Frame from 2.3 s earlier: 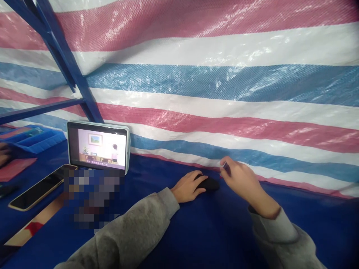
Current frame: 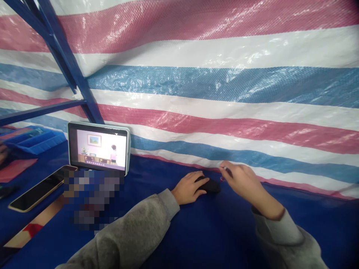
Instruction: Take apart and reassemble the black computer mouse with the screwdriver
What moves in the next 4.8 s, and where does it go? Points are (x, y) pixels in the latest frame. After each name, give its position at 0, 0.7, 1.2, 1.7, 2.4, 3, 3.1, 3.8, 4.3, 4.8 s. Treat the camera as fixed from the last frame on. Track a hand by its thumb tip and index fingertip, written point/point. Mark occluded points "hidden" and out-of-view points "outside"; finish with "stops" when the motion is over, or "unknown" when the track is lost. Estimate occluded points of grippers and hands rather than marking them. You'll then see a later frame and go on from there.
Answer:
right hand: (222, 168)/(220, 170) (222, 167)/(221, 168) (224, 166)/(219, 164) (222, 168)/(220, 166) (221, 167)/(221, 168) (220, 167)/(220, 168) (221, 167)/(221, 168) (225, 167)/(221, 166) (226, 167)/(225, 167) (230, 169)/(227, 163)

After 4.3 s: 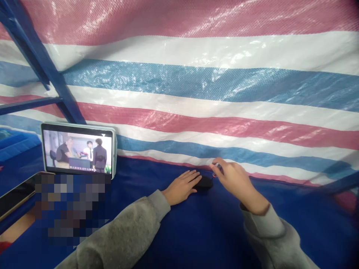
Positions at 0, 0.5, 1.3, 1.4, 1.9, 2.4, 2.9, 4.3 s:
small red and clear screwdriver: (215, 173) (217, 174) (202, 201) (200, 203) (193, 205) stops
left hand: (198, 191)/(204, 178) (200, 193)/(204, 179) (197, 182)/(200, 173) (197, 179)/(200, 173) (195, 180)/(198, 174) (194, 181)/(197, 179) (194, 182)/(196, 183) (197, 188)/(200, 180)
right hand: (214, 165)/(213, 165) (218, 166)/(215, 161) (209, 200)/(203, 200) (209, 205)/(203, 204) (203, 189)/(203, 177) stops

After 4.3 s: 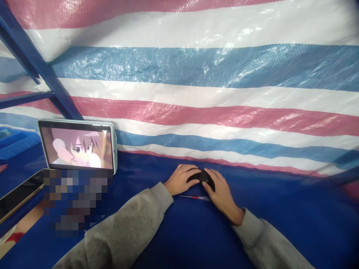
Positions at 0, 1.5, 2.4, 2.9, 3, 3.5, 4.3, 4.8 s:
small red and clear screwdriver: (195, 197) (204, 192) (216, 165) (217, 164) (218, 163) (212, 167) (227, 168) (240, 174)
black computer mouse: (201, 178) (200, 175) (201, 175) (201, 176) (201, 176) (203, 177) (211, 179) (220, 183)
left hand: (200, 181)/(202, 173) (202, 183)/(204, 169) (202, 183)/(204, 170) (203, 184)/(204, 170) (203, 184)/(205, 171) (201, 184)/(205, 171) (211, 187)/(216, 175) (219, 191)/(223, 179)
right hand: (205, 181)/(205, 170) (213, 190)/(210, 192) (216, 159)/(218, 165) (217, 161)/(215, 162) (217, 160)/(216, 162) (212, 162)/(203, 162) (226, 162)/(217, 157) (238, 166)/(230, 163)

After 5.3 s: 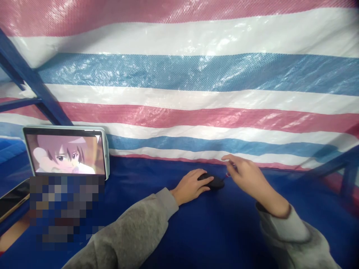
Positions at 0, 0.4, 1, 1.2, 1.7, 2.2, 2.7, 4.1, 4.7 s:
small red and clear screwdriver: (229, 172) (225, 171) (216, 169) (220, 168) (223, 168) (223, 167) (223, 168) (223, 167) (219, 167)
black computer mouse: (211, 182) (207, 180) (204, 179) stops
left hand: (210, 189)/(214, 179) (206, 188)/(210, 178) (203, 187)/(207, 177) (204, 187)/(207, 177) (202, 186)/(208, 176) stops
right hand: (228, 164)/(221, 160) (225, 164)/(218, 161) (218, 165)/(209, 162) (220, 161)/(213, 161) (223, 162)/(215, 158) (223, 164)/(214, 159) (221, 160)/(215, 159) (222, 161)/(216, 159) (220, 162)/(213, 159)

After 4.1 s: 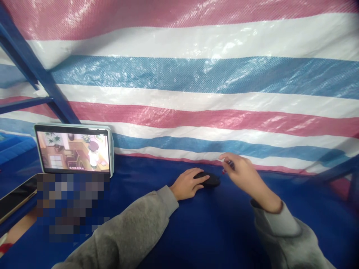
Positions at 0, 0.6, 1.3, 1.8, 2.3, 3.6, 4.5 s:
small red and clear screwdriver: (225, 169) (222, 169) (224, 168) (225, 166) (224, 168) (229, 165) (195, 200)
black computer mouse: (206, 179) (207, 179) (207, 180) (207, 180) (208, 180) (207, 179) (200, 175)
left hand: (203, 186)/(210, 178) (204, 186)/(210, 178) (203, 187)/(210, 178) (204, 187)/(210, 178) (204, 187)/(210, 178) (204, 186)/(209, 178) (197, 177)/(197, 168)
right hand: (225, 162)/(219, 161) (223, 164)/(216, 160) (223, 161)/(218, 158) (223, 163)/(217, 157) (222, 162)/(217, 158) (228, 160)/(223, 154) (204, 201)/(198, 197)

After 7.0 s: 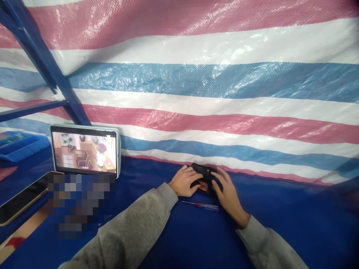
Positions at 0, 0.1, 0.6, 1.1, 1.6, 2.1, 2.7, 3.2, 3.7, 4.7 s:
green and brown circuit board: (203, 186) (203, 186) (207, 178) stops
left hand: (200, 186)/(203, 178) (200, 187)/(204, 178) (204, 181)/(206, 173) (205, 180)/(208, 171) (205, 181)/(207, 170) (203, 180)/(205, 170) (204, 180)/(206, 170) (205, 183)/(208, 170) stops
right hand: (214, 181)/(211, 173) (214, 181)/(211, 173) (214, 182)/(213, 172) (211, 183)/(214, 174) (213, 183)/(215, 174) (215, 183)/(216, 171) (215, 183)/(215, 173) (218, 182)/(215, 182) (217, 182)/(216, 175) (214, 184)/(216, 172)

